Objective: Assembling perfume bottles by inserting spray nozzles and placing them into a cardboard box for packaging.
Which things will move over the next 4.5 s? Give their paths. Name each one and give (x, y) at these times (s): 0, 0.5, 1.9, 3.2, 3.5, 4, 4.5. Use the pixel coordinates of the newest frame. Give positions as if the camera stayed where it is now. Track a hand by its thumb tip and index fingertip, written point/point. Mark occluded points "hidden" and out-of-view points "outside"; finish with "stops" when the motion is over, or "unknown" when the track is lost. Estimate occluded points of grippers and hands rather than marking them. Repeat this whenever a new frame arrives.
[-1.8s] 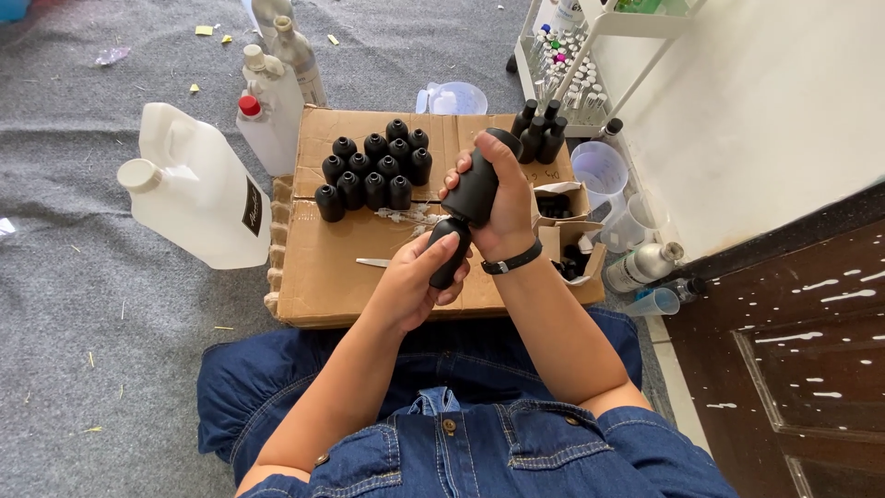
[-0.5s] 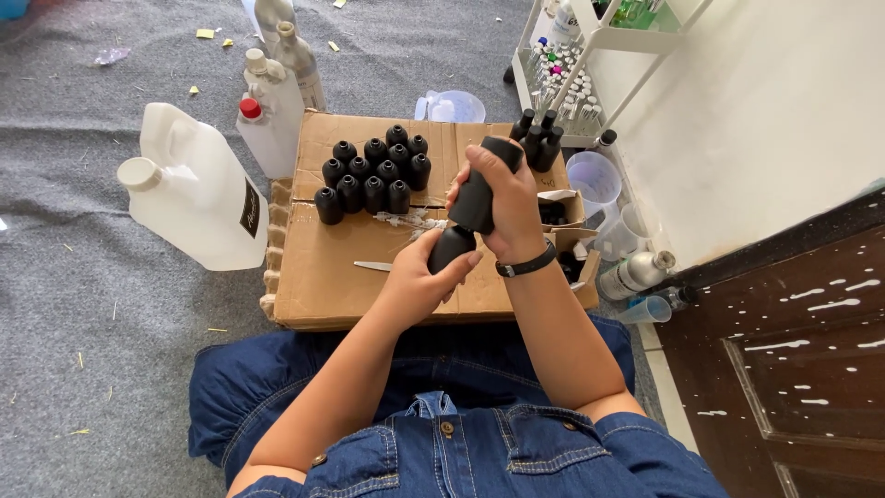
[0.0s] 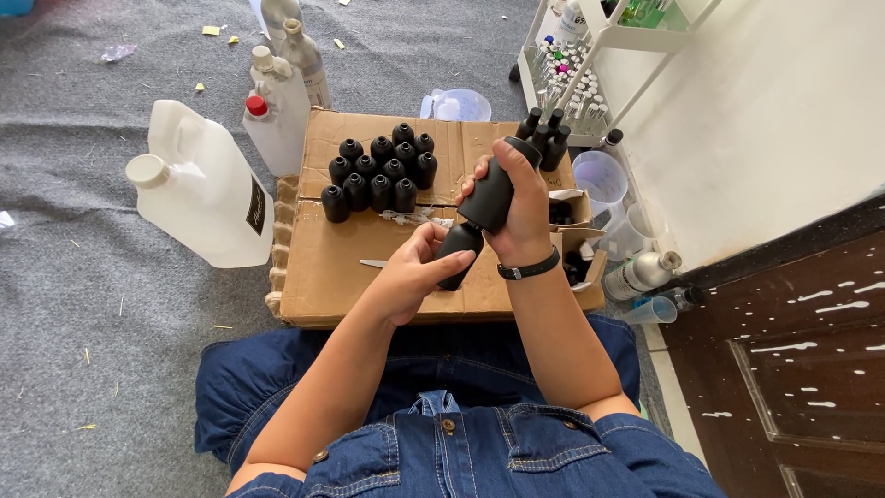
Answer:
left hand: (467, 251)/(456, 244) (462, 243)/(463, 256) (473, 262)/(463, 254) (476, 254)/(466, 253) (475, 257)/(462, 259) (475, 256)/(458, 257) (456, 231)/(465, 248)
right hand: (503, 144)/(506, 153) (498, 139)/(488, 141) (481, 153)/(501, 142) (499, 135)/(493, 133) (500, 149)/(507, 145) (493, 144)/(498, 152) (503, 141)/(504, 155)

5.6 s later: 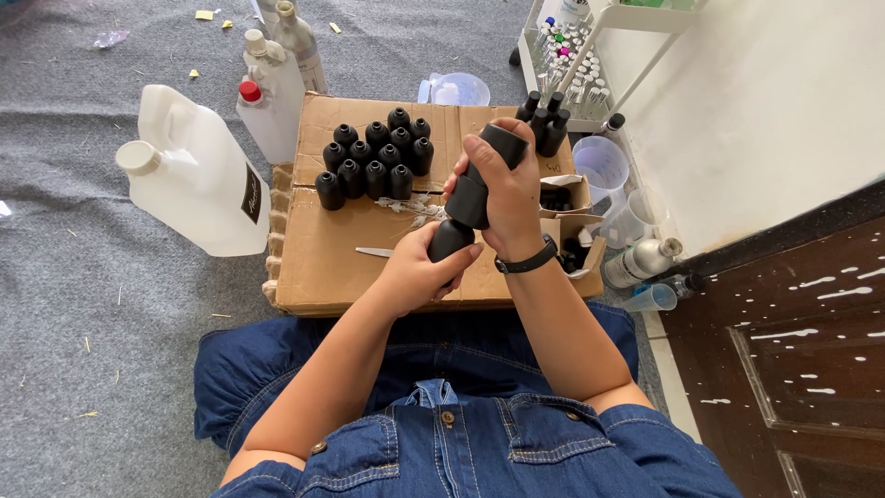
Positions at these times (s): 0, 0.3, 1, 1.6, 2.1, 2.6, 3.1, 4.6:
black perfume bottle: (448, 243) (447, 243) (457, 244) (451, 247) (448, 247) (448, 244) (455, 257) (447, 265)
black cylindrical pressing tool: (485, 176) (481, 174) (499, 170) (489, 163) (473, 162) (479, 176) (491, 185) (501, 199)
left hand: (473, 249)/(461, 249) (471, 251)/(459, 249) (458, 229)/(465, 233) (469, 236)/(468, 241) (470, 243)/(467, 240) (470, 250)/(461, 246) (457, 239)/(464, 245) (464, 257)/(462, 263)
right hand: (474, 138)/(495, 126) (478, 133)/(483, 136) (504, 128)/(512, 130) (492, 117)/(499, 123) (462, 123)/(467, 122) (470, 137)/(489, 129) (498, 146)/(494, 154) (505, 160)/(509, 163)

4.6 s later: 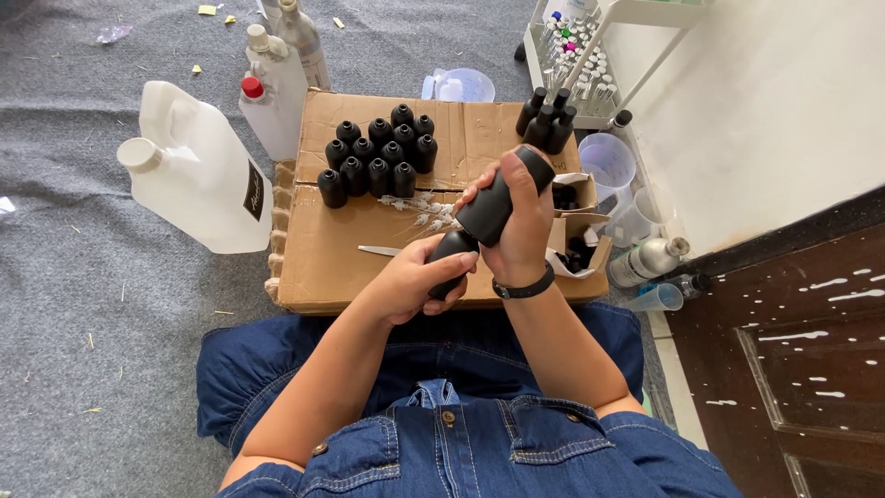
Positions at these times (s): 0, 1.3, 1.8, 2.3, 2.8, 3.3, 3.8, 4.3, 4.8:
black perfume bottle: (449, 261) (453, 257) (455, 255) (445, 256) (394, 252) (394, 244) (402, 245) (420, 256) (421, 262)
black cylindrical pressing tool: (505, 195) (494, 185) (493, 186) (490, 196) (499, 214) (503, 220) stops
left hand: (467, 254)/(464, 259) (471, 255)/(467, 259) (477, 257)/(465, 263) (466, 255)/(453, 268) (412, 252)/(401, 238) (416, 252)/(397, 228) (427, 254)/(405, 227) (443, 268)/(421, 237) (445, 274)/(424, 245)
right hand: (510, 155)/(514, 158) (498, 143)/(506, 142) (487, 149)/(503, 144) (497, 153)/(502, 165) (477, 225)/(505, 193) (486, 246)/(517, 207) (540, 268)/(565, 242) (590, 256)/(576, 244) (567, 258)/(557, 250)

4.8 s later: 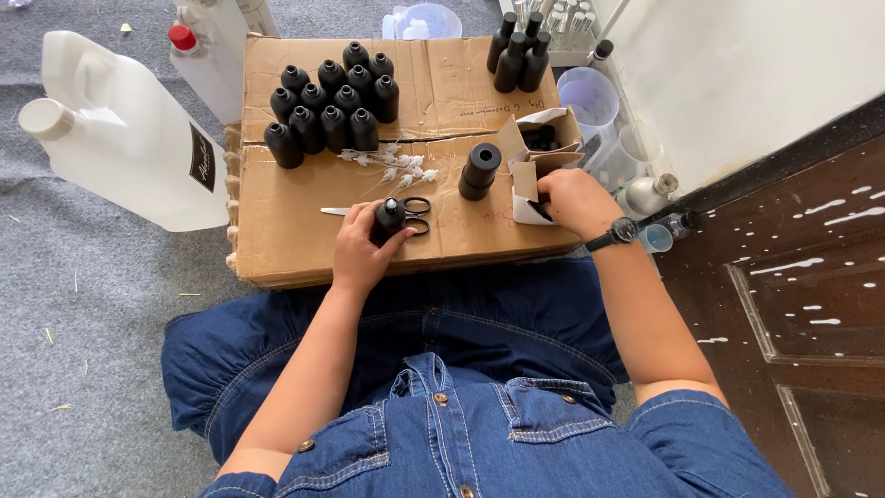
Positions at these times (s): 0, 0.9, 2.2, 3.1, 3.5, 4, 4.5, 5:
black perfume bottle: (387, 221) (385, 220) (370, 243) (418, 212) (414, 166) (422, 152) (427, 162) (420, 168)
small black spray nozzle cap: hidden hidden (563, 213) (461, 146) (456, 98) (456, 106) (457, 115) (455, 117)
left hand: (414, 232)/(388, 203) (414, 231)/(384, 203) (383, 248)/(353, 212) (405, 194)/(424, 176) (403, 147)/(408, 136) (411, 141)/(414, 131) (411, 145)/(419, 146) (402, 145)/(413, 149)
right hand: (547, 204)/(536, 196) (542, 192)/(540, 193) (567, 226)/(567, 201) (472, 155)/(474, 127) (468, 106)/(466, 83) (468, 110)/(465, 94) (473, 113)/(457, 98) (469, 116)/(452, 105)

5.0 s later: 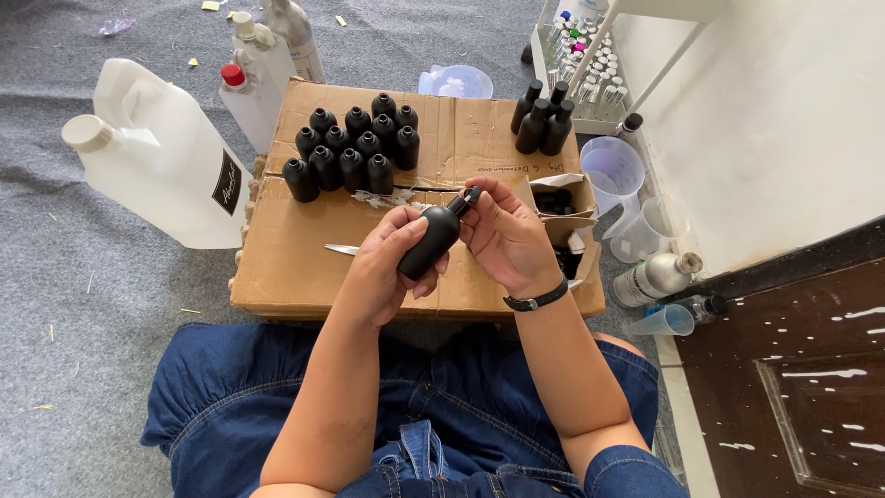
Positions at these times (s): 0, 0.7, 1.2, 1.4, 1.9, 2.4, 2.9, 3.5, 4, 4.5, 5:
black perfume bottle: (430, 241) (434, 245) (434, 246) (432, 247) (427, 247) (405, 268) (396, 277) (402, 275) (406, 275) (408, 260) (409, 236)
small black spray nozzle cap: (473, 194) (474, 200) (475, 203) (473, 206) (470, 214) (456, 260) (446, 281) (449, 280) (450, 279) (454, 243) (430, 179)
left hand: (415, 217)/(426, 221) (418, 220)/(430, 225) (417, 221)/(431, 228) (418, 223)/(430, 230) (417, 223)/(426, 232) (399, 233)/(410, 253) (389, 247)/(403, 262) (392, 247)/(410, 261) (393, 247)/(412, 260) (394, 236)/(416, 241) (379, 219)/(400, 200)
right hand: (487, 194)/(471, 182) (488, 202)/(476, 191) (486, 205)/(479, 194) (482, 205)/(479, 194) (473, 216)/(477, 206) (456, 261)/(464, 251) (445, 281)/(442, 260) (448, 277)/(447, 264) (450, 275)/(449, 265) (461, 247)/(452, 231) (444, 180)/(435, 157)

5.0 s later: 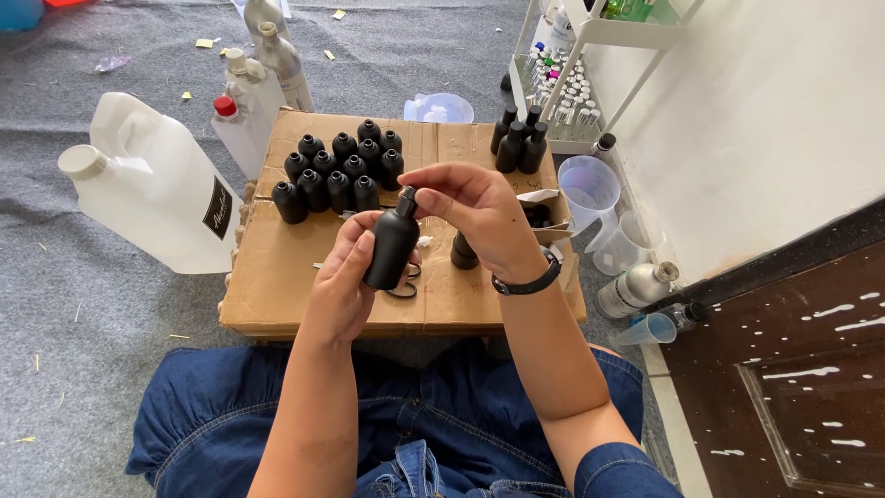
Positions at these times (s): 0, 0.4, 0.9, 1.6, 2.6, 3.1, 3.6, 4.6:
black perfume bottle: (391, 248) (405, 252) (395, 257) (390, 240) (408, 246) stops
small black spray nozzle cap: (408, 194) (435, 211) (435, 223) (440, 219) (444, 211) stops
left hand: (362, 233)/(382, 215) (411, 262)/(398, 228) (391, 252)/(393, 237) (380, 238)/(379, 220) (378, 244)/(394, 232) (407, 270)/(405, 231) (408, 263)/(400, 226) (416, 278)/(407, 238)
right hand: (421, 194)/(413, 174) (446, 211)/(435, 196) (443, 227)/(438, 206) (447, 219)/(443, 207) (457, 213)/(450, 199) stops

